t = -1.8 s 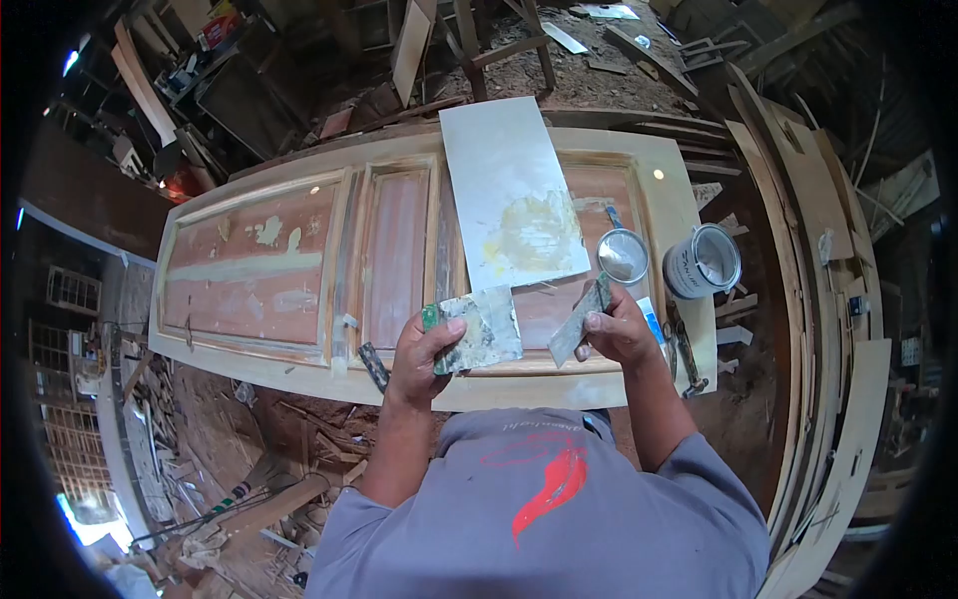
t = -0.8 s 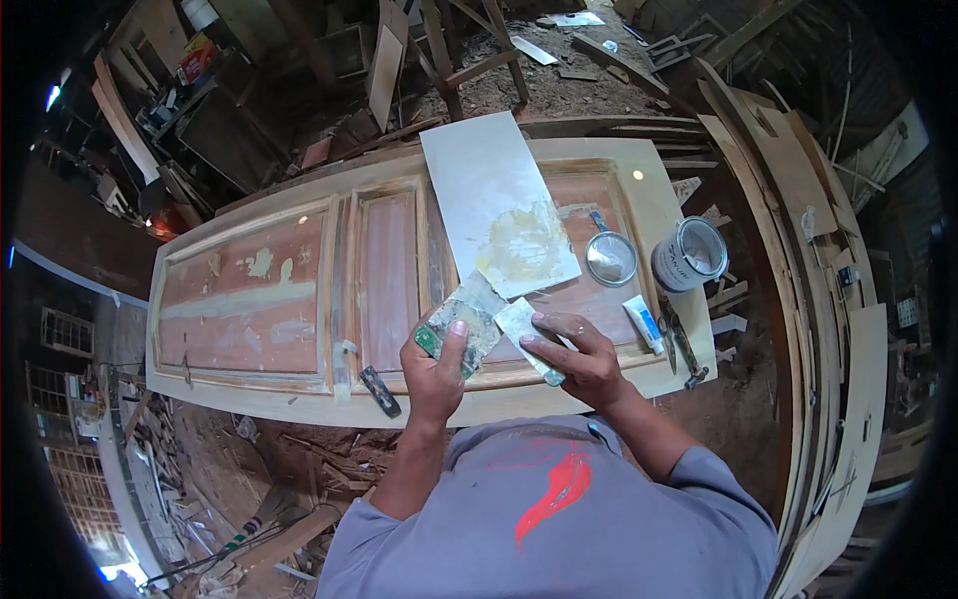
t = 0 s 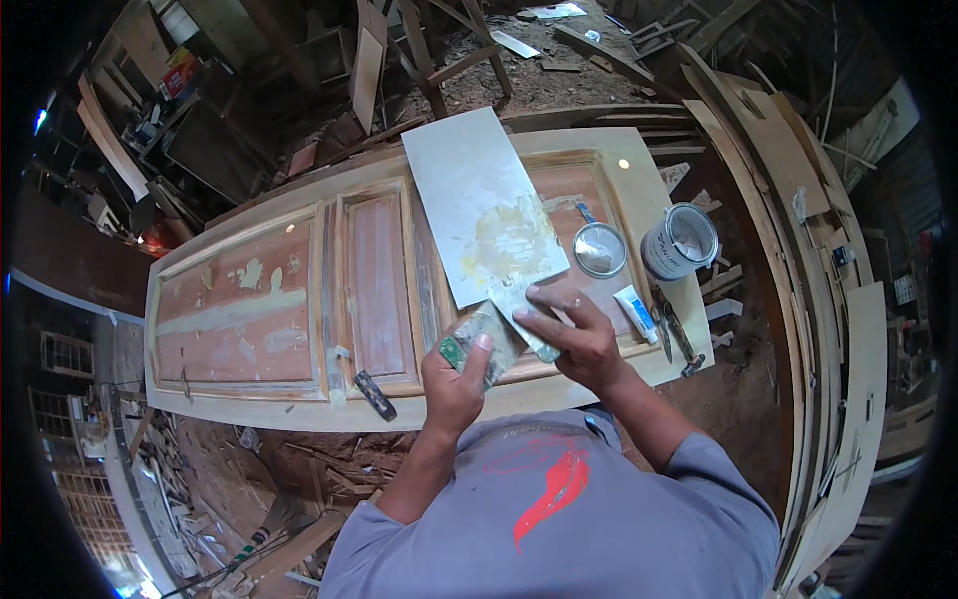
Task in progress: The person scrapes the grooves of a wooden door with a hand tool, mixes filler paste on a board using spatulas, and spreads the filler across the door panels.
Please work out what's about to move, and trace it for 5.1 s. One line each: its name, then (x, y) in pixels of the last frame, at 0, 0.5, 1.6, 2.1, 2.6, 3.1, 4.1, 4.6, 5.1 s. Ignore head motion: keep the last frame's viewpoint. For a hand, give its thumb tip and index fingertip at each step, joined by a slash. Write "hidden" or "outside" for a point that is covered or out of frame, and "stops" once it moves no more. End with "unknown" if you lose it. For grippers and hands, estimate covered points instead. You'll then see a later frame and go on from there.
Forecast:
wide green-handled scraper: (482, 341) (603, 359) (718, 461) (732, 490) (649, 417) (506, 321) (647, 274) (652, 273) (662, 274)
narrow metal scraper: (522, 317) (699, 337) (751, 476) (754, 475) (664, 418) (603, 338) (740, 224) (723, 220) (685, 226)
left hand: (486, 339)/(485, 316) (590, 349)/(601, 346) (722, 464)/(721, 449) (733, 494)/(733, 479) (646, 420)/(640, 416) (494, 318)/(502, 315) (646, 277)/(637, 270) (646, 270)/(644, 271) (658, 271)/(657, 275)
right hand: (546, 330)/(521, 313) (708, 336)/(691, 320) (746, 478)/(747, 475) (754, 477)/(754, 477) (666, 419)/(670, 417) (609, 343)/(608, 341) (753, 227)/(744, 223) (736, 228)/(732, 220) (697, 228)/(690, 224)

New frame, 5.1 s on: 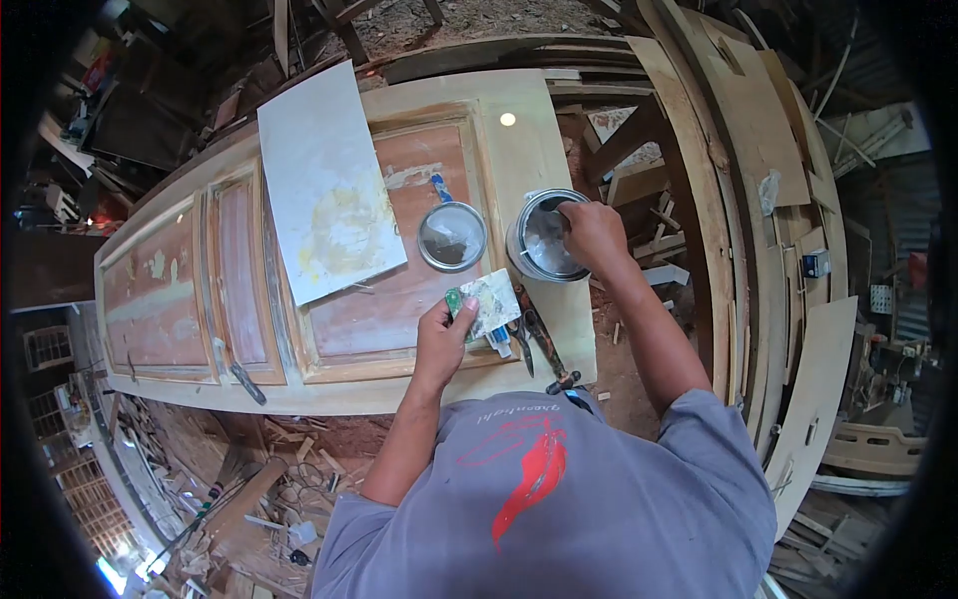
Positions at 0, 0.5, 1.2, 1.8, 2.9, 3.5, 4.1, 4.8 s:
wide green-handled scraper: (485, 302) (487, 296) (500, 271) (523, 261) (529, 259) (550, 309) (492, 285) (380, 335)
narrow metal scraper: (554, 223) (554, 237) (592, 236) (604, 232) (591, 258) (580, 256) (560, 286) (471, 266)
left hand: (474, 302)/(481, 301) (476, 294)/(483, 292) (483, 270)/(487, 257) (508, 253)/(517, 247) (517, 247)/(534, 229) (530, 285)/(541, 283) (472, 272)/(487, 257) (349, 328)/(363, 304)
right hand: (571, 228)/(564, 220) (560, 243)/(558, 232) (613, 241)/(608, 236) (630, 242)/(624, 236) (635, 295)/(621, 273) (606, 269)/(598, 263) (595, 311)/(594, 297) (491, 290)/(472, 280)

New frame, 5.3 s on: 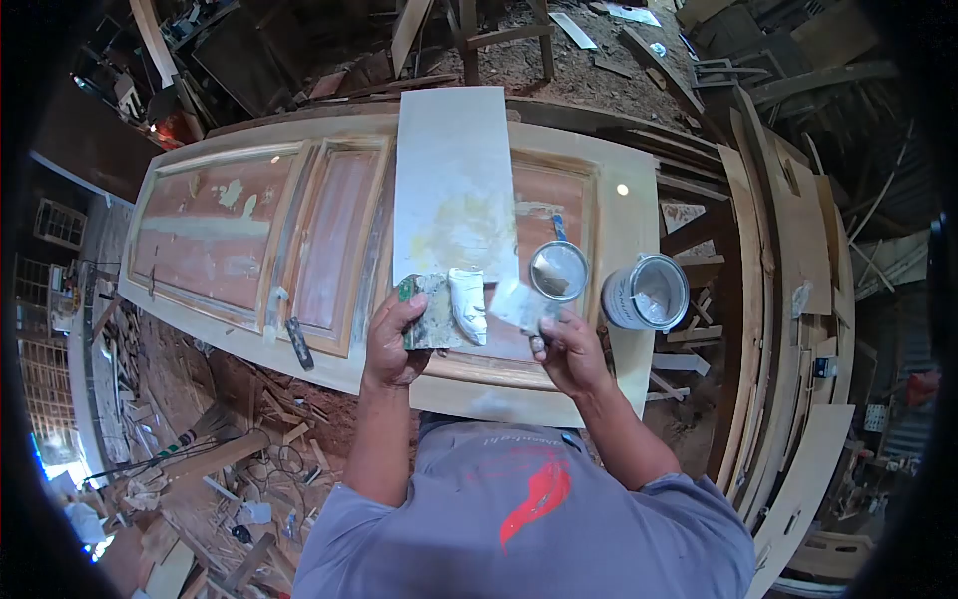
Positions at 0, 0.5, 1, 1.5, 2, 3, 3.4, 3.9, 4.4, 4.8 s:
wide green-handled scraper: (445, 308) (362, 282) (275, 278) (302, 322) (398, 360) (390, 360) (382, 348) (387, 339) (390, 335) (397, 331)
narrow metal scraper: (525, 307) (449, 285) (493, 336) (481, 334) stops
white and blue hardener tube: (574, 357) (574, 357) (574, 357) (570, 340) (573, 347) (540, 294) (525, 306) stops
small white tube cap: (579, 382) (579, 382) (579, 382) hidden hidden hidden hidden hidden (513, 307) (513, 307)
left hand: (418, 294)/(438, 277) (330, 273)/(353, 262) (252, 284)/(266, 270) (277, 330)/(287, 312) (381, 361)/(392, 349) (376, 360)/(388, 348) (368, 349)/(381, 337) (373, 339)/(388, 329) (376, 333)/(392, 329) (383, 331)/(398, 329)
right hand: (546, 317)/(535, 308) (472, 313)/(450, 285) (487, 350)/(492, 340) (561, 347)/(573, 339) (566, 385)/(588, 371) (518, 298)/(527, 295) (510, 302)/(520, 292) (508, 303)/(519, 298) stops

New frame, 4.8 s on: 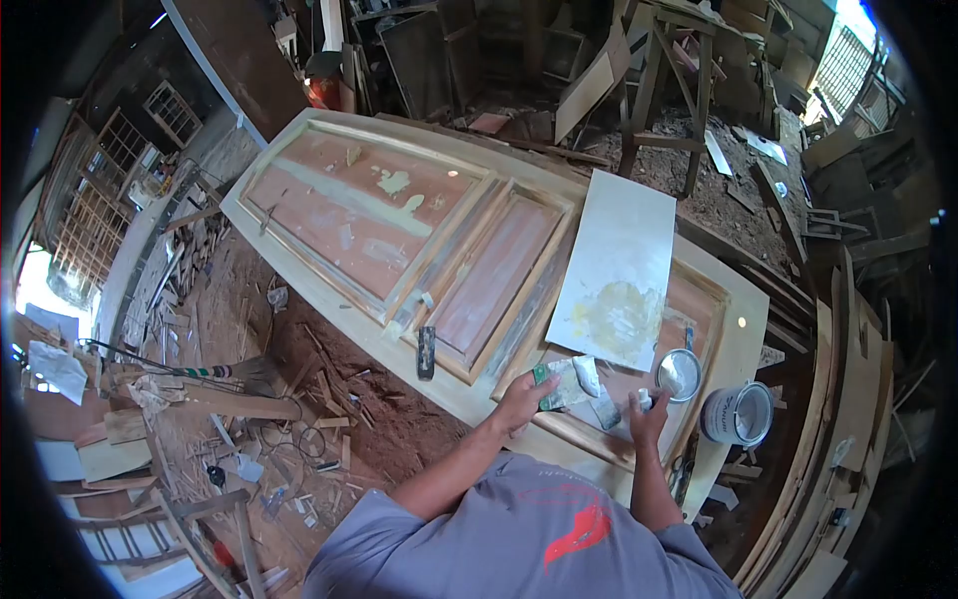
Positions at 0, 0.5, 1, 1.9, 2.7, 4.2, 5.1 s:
wide green-handled scraper: (567, 382) (567, 382) (567, 373) (565, 374) (581, 339) (625, 316) (651, 364)
white and blue hardener tube: (644, 398) (638, 398) (660, 418) (667, 356) (657, 390) (661, 333) (661, 333)
small white tube cap: (644, 394) (640, 387) (667, 395) stops
left hand: (556, 377)/(567, 381) (557, 375)/(569, 377) (556, 367)/(568, 364) (552, 366)/(567, 361) (579, 345)/(582, 334) (576, 324)/(587, 338) (566, 346)/(571, 350)
right hand: (643, 392)/(647, 391) (641, 393)/(643, 387) (668, 404)/(662, 402) (693, 342)/(674, 336) (642, 392)/(644, 393) (623, 338)/(622, 315) (658, 375)/(658, 368)

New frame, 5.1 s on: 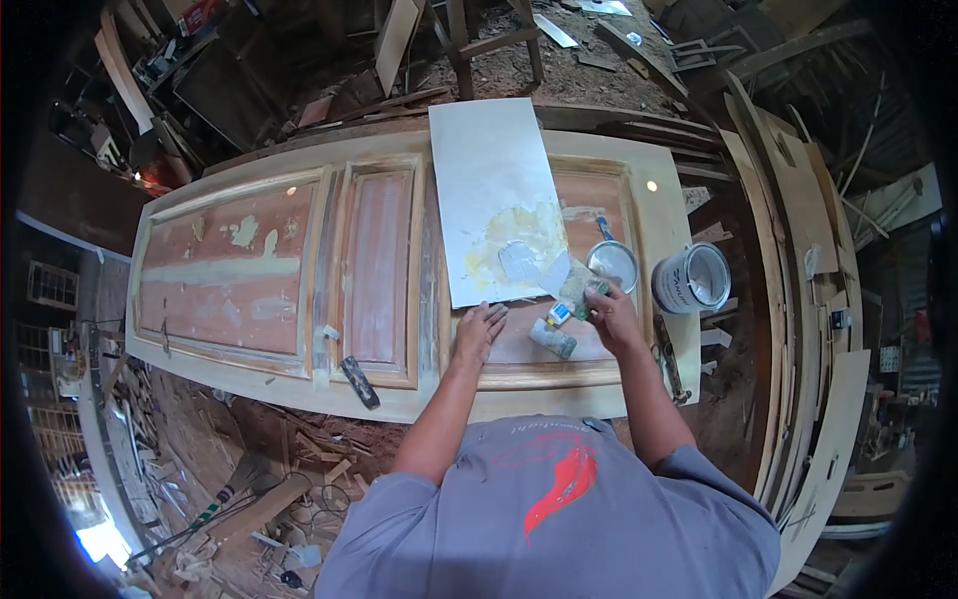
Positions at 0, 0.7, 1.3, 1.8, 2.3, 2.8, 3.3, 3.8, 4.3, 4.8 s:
wide green-handled scraper: (576, 283) (490, 342) (478, 350) (483, 325) (483, 314) stops
white and blue hardener tube: (561, 311) (586, 322) (594, 326) (569, 331) (577, 297) (548, 297) (536, 321) (538, 316) (540, 304) (540, 303)
left hand: (482, 303)/(490, 303) (494, 365)/(490, 363) (478, 376)/(479, 371) (472, 345)/(467, 341) (486, 334)/(469, 330) (540, 303)/(541, 301) (527, 307)/(532, 314) (530, 292)/(537, 303) (528, 277)/(540, 292) (527, 275)/(541, 288)
right hand: (589, 291)/(586, 283) (568, 297)/(589, 297) (593, 287)/(594, 286) (602, 310)/(594, 307) (592, 297)/(591, 288) (557, 312)/(555, 308) (536, 308)/(533, 306) (540, 296)/(538, 299) (540, 288)/(541, 292) (540, 283)/(542, 290)

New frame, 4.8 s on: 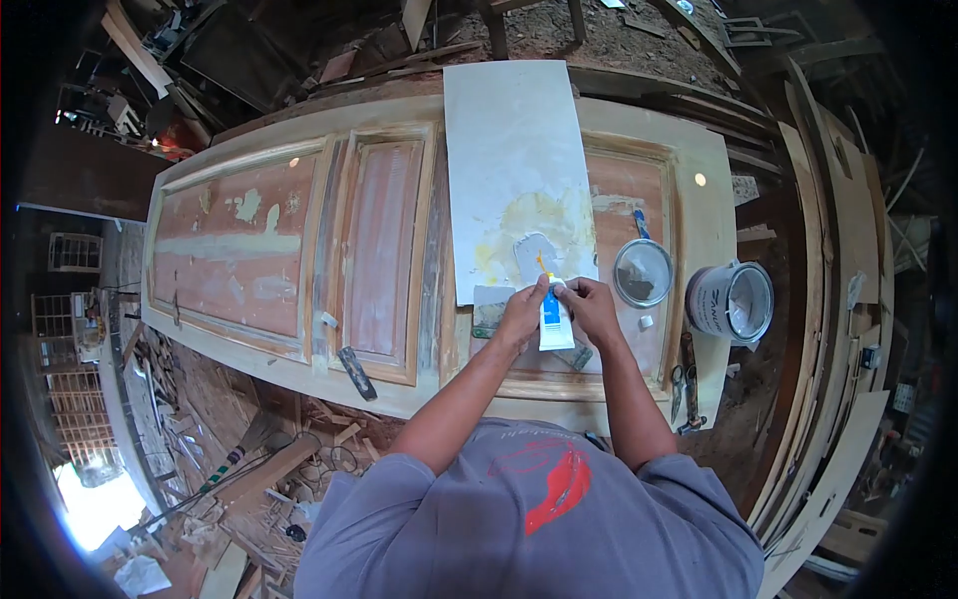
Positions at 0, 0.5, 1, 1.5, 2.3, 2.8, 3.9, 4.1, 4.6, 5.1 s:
wide green-handled scraper: (489, 308) (489, 308) (493, 312) (484, 299) (480, 288) stops
narrow metal scraper: (575, 355) (575, 355) (575, 355) (565, 345) (540, 261) (544, 275) (553, 275) (545, 293) (542, 281) (530, 276)
white and blue hardener tube: (554, 316) (600, 329) (619, 346) stops
left hand: (544, 278)/(559, 292) (533, 331)/(518, 326) (492, 336)/(463, 318) (484, 323)/(476, 320) (489, 316)/(457, 291) stops
right hand: (557, 289)/(559, 296) (605, 318)/(602, 307) (624, 331)/(629, 318) (572, 362)/(584, 349) (559, 266)/(543, 254) (562, 286)/(543, 270) (572, 283)/(556, 271) (569, 298)/(554, 285) (566, 281)/(550, 265) (545, 290)/(531, 272)

